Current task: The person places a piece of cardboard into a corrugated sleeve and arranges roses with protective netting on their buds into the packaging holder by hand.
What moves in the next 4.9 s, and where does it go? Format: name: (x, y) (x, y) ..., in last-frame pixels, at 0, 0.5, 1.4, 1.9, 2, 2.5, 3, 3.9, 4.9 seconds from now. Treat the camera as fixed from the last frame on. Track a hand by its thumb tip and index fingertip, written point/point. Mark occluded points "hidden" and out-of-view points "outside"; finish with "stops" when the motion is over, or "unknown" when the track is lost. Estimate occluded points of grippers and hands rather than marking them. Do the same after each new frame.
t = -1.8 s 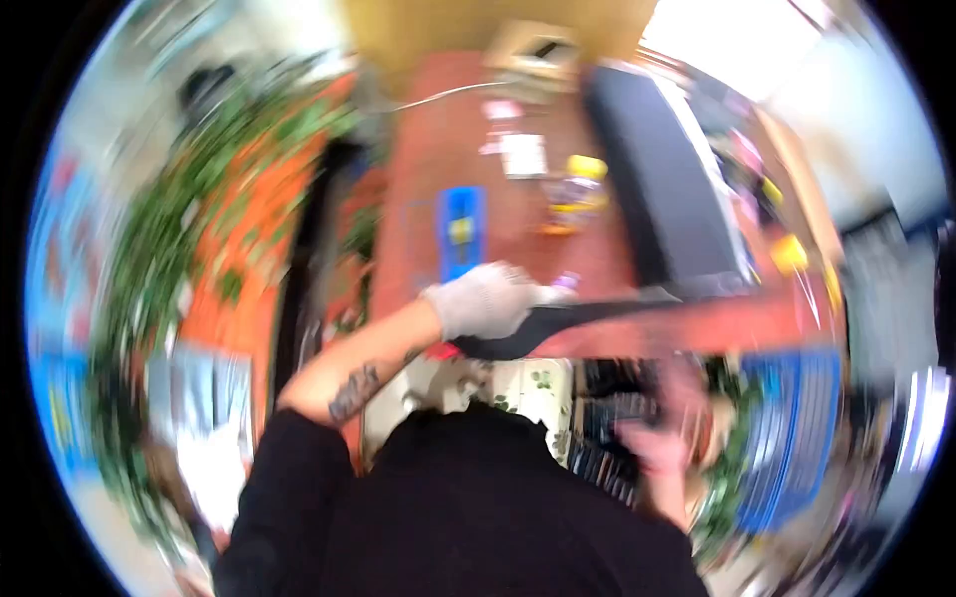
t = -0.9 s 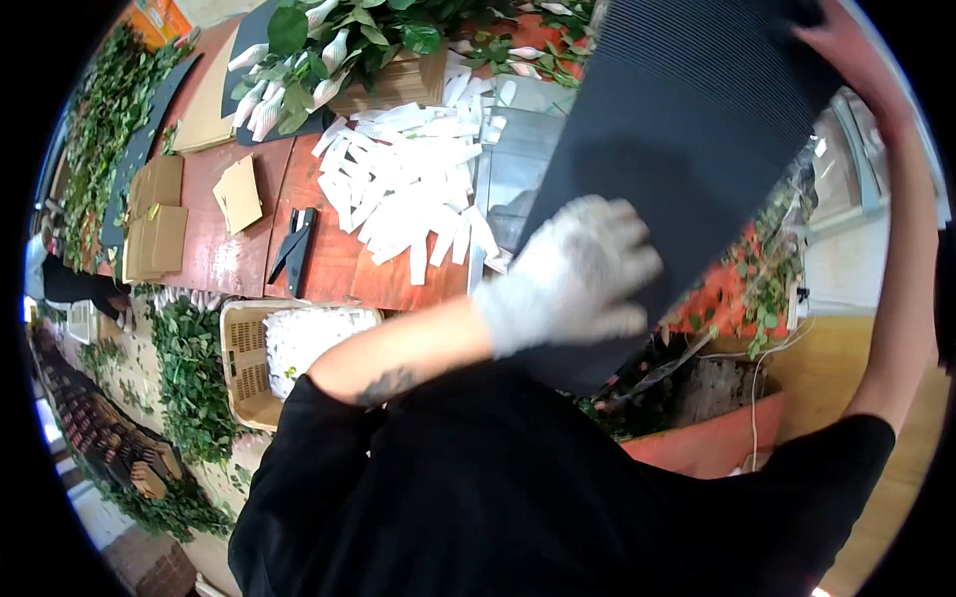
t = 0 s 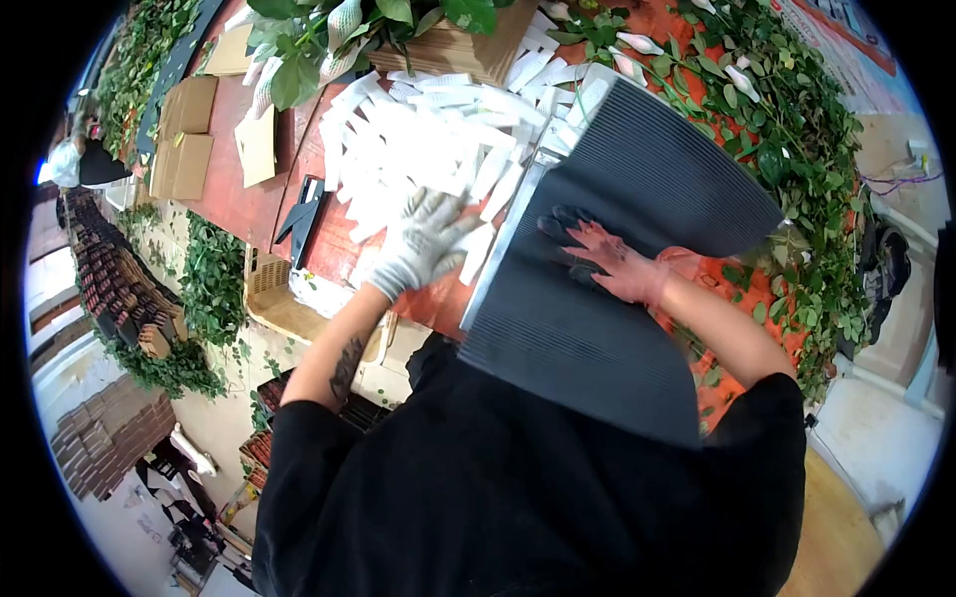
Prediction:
black corrugated sheet: (597, 261) (584, 238) (563, 377) (625, 252) (619, 244) (617, 238) (594, 285) (587, 278) (594, 268)
brown cardboard piece: (257, 145) (254, 143) (511, 172) (600, 244) (588, 238) (581, 228) (573, 240) (559, 231) (552, 240)
left hand: (465, 255)/(476, 213) (259, 152)/(248, 142) (361, 311)/(419, 180) (512, 282)/(529, 258) (513, 276)/(530, 252) (502, 270)/(513, 251) (506, 291)/(523, 266) (491, 297)/(506, 277) (518, 273)/(550, 233)
right hand: (585, 278)/(561, 249) (565, 265)/(537, 235) (658, 284)/(645, 170) (631, 239)/(628, 245) (617, 233)/(614, 235) (602, 240)/(591, 238) (593, 244)/(574, 233) (579, 234)/(587, 241) (636, 512)/(574, 466)

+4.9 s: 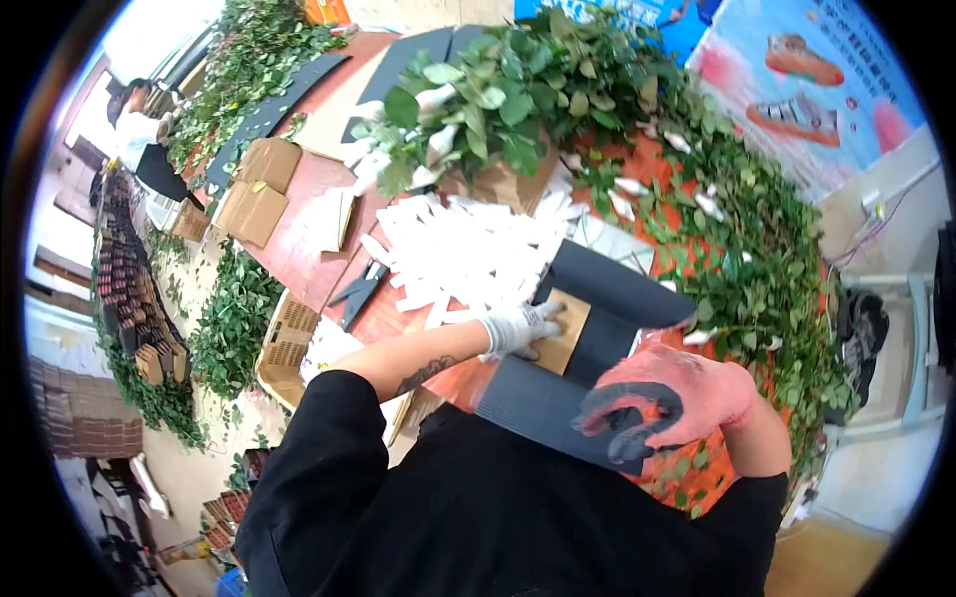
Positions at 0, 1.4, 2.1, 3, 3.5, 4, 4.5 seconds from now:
black corrugated sheet: (590, 346) (580, 325) stops
bunch of pink roses: hidden (452, 58) (397, 84) (446, 61) (445, 26) (428, 28) outside
left hand: (532, 356)/(558, 328) (401, 56)/(414, 53) (355, 91)/(374, 85) (432, 110)/(442, 91) (382, 52)/(402, 44) (344, 33)/(392, 31) (363, 29)/(407, 15)
right hand: (636, 447)/(586, 397) (466, 46)/(444, 26) (403, 85)/(381, 55) (462, 29)/(422, 17) (477, 23)/(455, 6) (460, 43)/(440, 14) outside

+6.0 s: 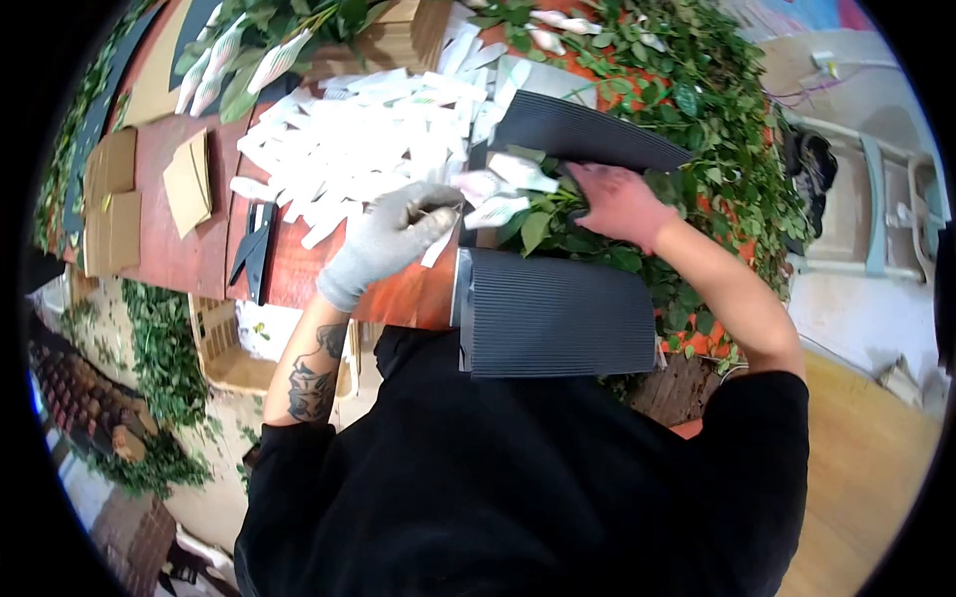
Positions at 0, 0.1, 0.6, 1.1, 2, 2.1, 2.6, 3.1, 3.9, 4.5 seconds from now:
bunch of pink roses: (550, 201) (551, 203) (567, 202) (588, 198) (561, 202) (565, 203) (566, 219) (586, 220) (569, 199) (570, 204)
single leafy rose stem: hidden hidden hidden hidden hidden (572, 178) (595, 181) (881, 226) hidden hidden
left hand: (453, 220)/(460, 206) (453, 211)/(456, 191) (502, 209)/(492, 195) (452, 253)/(495, 215) (484, 222)/(474, 188) (486, 221)/(474, 186) (501, 227)/(524, 186) (531, 192)/(528, 168) (483, 213)/(489, 183) (494, 235)/(485, 209)
right hand: (576, 218)/(567, 168) (586, 220)/(583, 169) (606, 206)/(607, 172) (656, 294)/(633, 234) (556, 238)/(551, 206) (565, 236)/(556, 209) (624, 204)/(625, 188) (899, 209)/(913, 195) (573, 255)/(570, 221) (579, 243)/(574, 216)

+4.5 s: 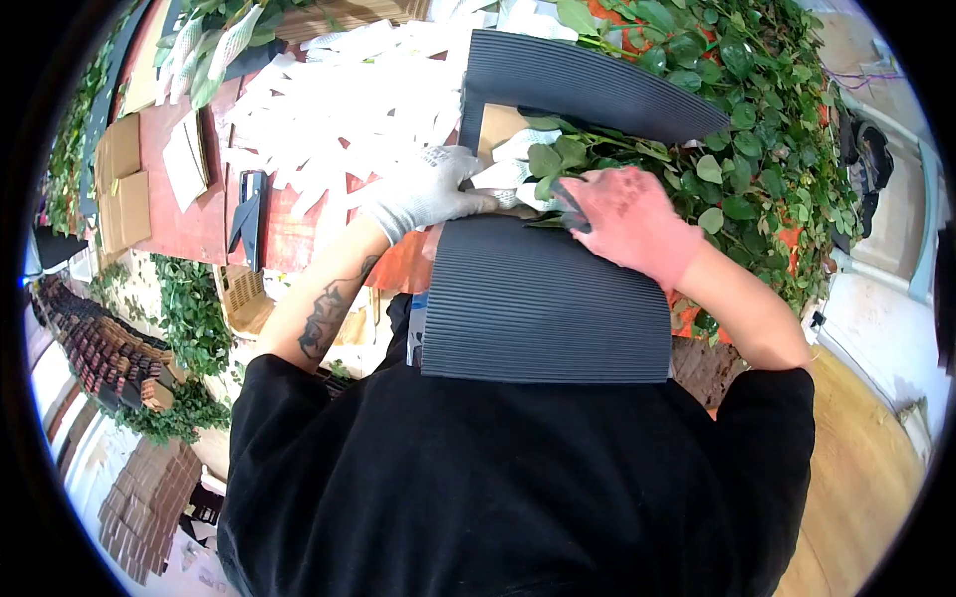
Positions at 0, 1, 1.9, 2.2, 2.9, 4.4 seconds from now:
bunch of pink roses: (580, 167) (577, 173) (572, 167) (575, 161) (577, 162) (603, 171)
left hand: (486, 201)/(480, 170) (472, 187)/(474, 176) (489, 201)/(483, 180) (495, 173)/(472, 163) (481, 200)/(479, 192) (522, 195)/(548, 157)
right hand: (581, 217)/(578, 184) (583, 164)/(577, 135) (553, 218)/(532, 185) (533, 210)/(521, 187) (547, 223)/(537, 195) (668, 199)/(660, 179)

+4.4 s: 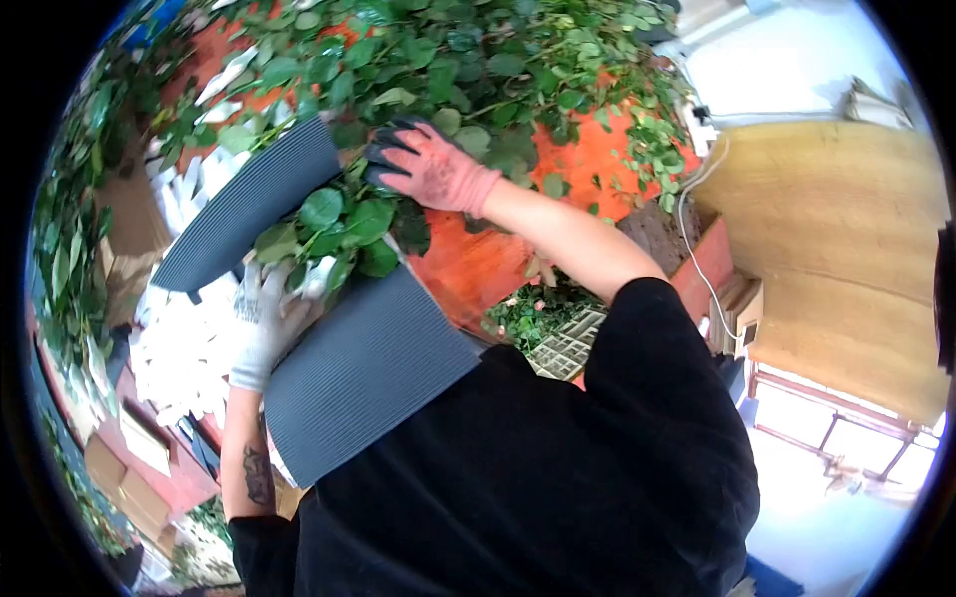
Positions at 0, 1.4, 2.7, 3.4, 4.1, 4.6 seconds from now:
bunch of pink roses: (344, 221) (307, 245) (324, 240) (311, 240) (326, 240) (315, 241)
white bud net: hidden (290, 324) (234, 344) hidden hidden hidden
white bud net: hidden hidden hidden (292, 277) (292, 291) (242, 339)
left hand: (300, 303)/(289, 264) (278, 333)/(268, 318) (231, 354)/(235, 333) (298, 332)/(301, 321) (282, 309)/(276, 286) (237, 346)/(239, 322)
right hand: (405, 187)/(384, 180) (321, 297)/(307, 292) (326, 282)/(303, 280) (325, 275)/(301, 252) (333, 282)/(298, 266) (317, 272)/(297, 272)

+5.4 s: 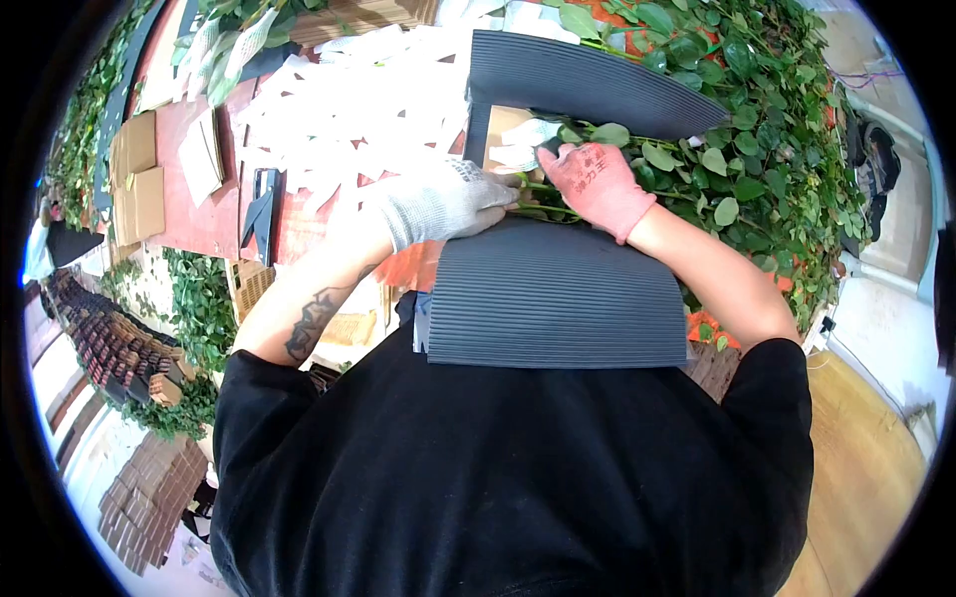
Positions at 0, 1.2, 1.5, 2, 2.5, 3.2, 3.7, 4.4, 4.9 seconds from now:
bunch of pink roses: (590, 176) (584, 174) (584, 168) (576, 175) (577, 173) (576, 172) (569, 168) (573, 168) (590, 173)
white bud net: hidden hidden hidden (514, 132) (509, 132) (391, 92) hidden hidden hidden
left hand: (500, 210)/(511, 197) (506, 186)/(522, 163) (503, 198)/(508, 179) (501, 160)/(513, 144) (482, 130)/(493, 116) (386, 105)/(397, 92) (453, 190)/(462, 173) (436, 137)/(441, 124) (520, 172)/(531, 126)
right hand: (568, 175)/(547, 150) (561, 169)/(545, 148) (559, 142)/(551, 124) (557, 159)/(550, 139) (557, 154)/(551, 131) (553, 157)/(546, 130) (553, 156)/(547, 126) (554, 154)/(548, 123) (563, 170)/(553, 144)

